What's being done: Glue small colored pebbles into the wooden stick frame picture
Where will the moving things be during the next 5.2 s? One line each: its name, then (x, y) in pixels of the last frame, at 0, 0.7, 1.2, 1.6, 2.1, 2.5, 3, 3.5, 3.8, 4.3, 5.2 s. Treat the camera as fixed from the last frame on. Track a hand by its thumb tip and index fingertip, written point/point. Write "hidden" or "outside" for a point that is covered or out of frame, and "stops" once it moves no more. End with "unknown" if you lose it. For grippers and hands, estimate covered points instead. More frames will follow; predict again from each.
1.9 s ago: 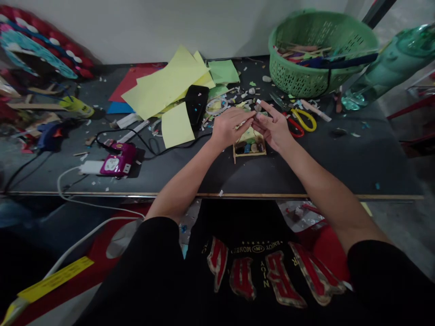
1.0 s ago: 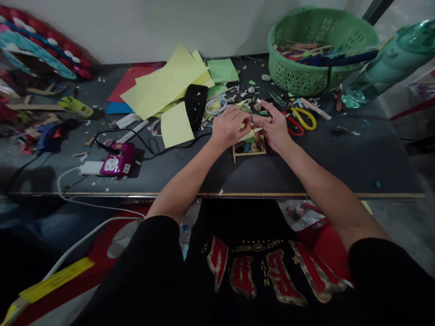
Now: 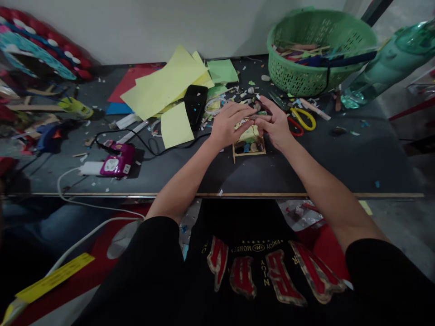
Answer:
left hand: (253, 123)/(254, 113) (227, 101)/(237, 111) (222, 99)/(229, 94) (223, 104)/(224, 99) (250, 123)/(253, 111) (255, 124)/(253, 121) (257, 124)/(254, 122) (254, 121)/(249, 121) (237, 106)/(238, 116) (220, 99)/(222, 98) (244, 113)/(245, 106)
right hand: (256, 119)/(260, 96) (260, 121)/(255, 100) (265, 118)/(256, 99) (261, 116)/(257, 99) (258, 118)/(260, 98) (254, 121)/(258, 101) (253, 122)/(255, 103) (255, 120)/(256, 103) (256, 117)/(258, 101) stops

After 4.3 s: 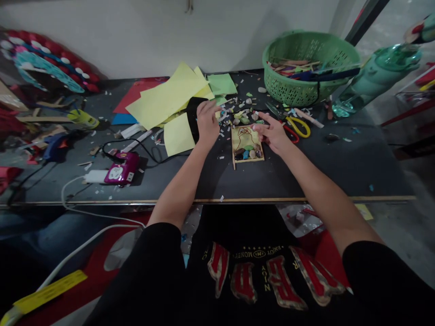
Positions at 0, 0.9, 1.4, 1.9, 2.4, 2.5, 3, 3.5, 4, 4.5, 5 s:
left hand: (221, 111)/(222, 109) (243, 123)/(243, 117) (222, 111)/(220, 110) (222, 114)/(220, 93) (249, 133)/(250, 123) (249, 132)/(252, 124) (250, 133)/(254, 123) (246, 128)/(247, 120) (246, 130)/(249, 121) (247, 130)/(250, 122) (245, 131)/(249, 126)
right hand: (254, 126)/(256, 113) (255, 124)/(255, 111) (254, 125)/(256, 113) (253, 126)/(255, 113) (252, 129)/(253, 113) (252, 129)/(252, 114) (251, 128)/(251, 116) (253, 125)/(251, 127) (252, 126)/(250, 129) stops

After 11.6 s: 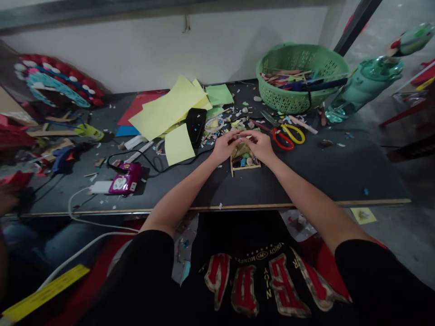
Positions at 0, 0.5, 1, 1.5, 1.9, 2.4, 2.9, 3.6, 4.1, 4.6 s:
left hand: (240, 140)/(242, 135) (240, 142)/(242, 136) (239, 137)/(238, 136) (232, 133)/(236, 128) (226, 132)/(223, 121) (241, 143)/(241, 140) (241, 143)/(240, 142) (239, 145)/(239, 147) (238, 141)/(237, 138) (237, 144)/(237, 148)
right hand: (240, 138)/(239, 136) (243, 139)/(240, 138) (240, 136)/(238, 133) (240, 136)/(240, 134) (244, 133)/(244, 132) (240, 144)/(243, 138) (240, 147)/(244, 140) (239, 151)/(243, 143) (239, 146)/(243, 141) (238, 149)/(242, 142)

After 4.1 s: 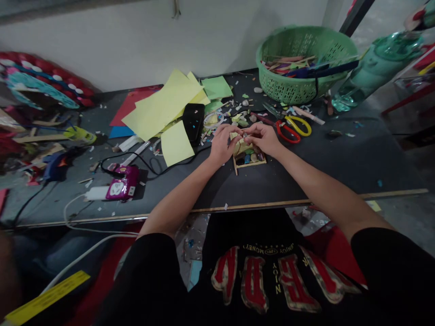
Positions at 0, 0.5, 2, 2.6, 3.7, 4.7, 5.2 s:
left hand: (241, 137)/(239, 133) (239, 140)/(240, 144) (228, 131)/(232, 131) (233, 138)/(235, 138) stops
right hand: (242, 141)/(246, 136) (241, 145)/(245, 138) (253, 129)/(249, 128) (239, 153)/(238, 148) (241, 152)/(242, 152) (237, 157)/(242, 149) (238, 154)/(238, 150)

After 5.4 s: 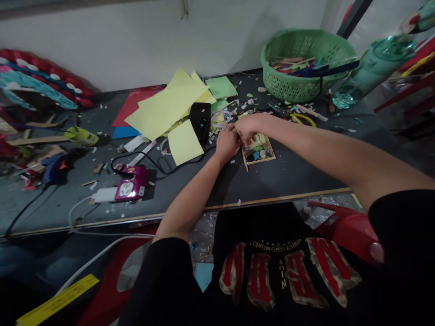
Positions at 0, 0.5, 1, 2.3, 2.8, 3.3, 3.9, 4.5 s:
red-handled scissors: (290, 124) (290, 124) (288, 124) (305, 123) stops
yellow-handled scissors: (299, 118) (299, 118) (295, 115) (309, 112) stops
left hand: (239, 137)/(241, 133) (244, 136)/(243, 131) (249, 142)/(253, 135) (242, 133)/(244, 129) (255, 141)/(256, 137) (253, 141)/(253, 137) (253, 141)/(252, 138) (230, 127)/(231, 121)
right hand: (240, 152)/(244, 144) (248, 134)/(252, 131) (282, 130)/(292, 118) (281, 104)/(259, 121) (296, 106)/(264, 105) (294, 107)/(263, 107) (293, 107)/(262, 106) (278, 109)/(267, 107)

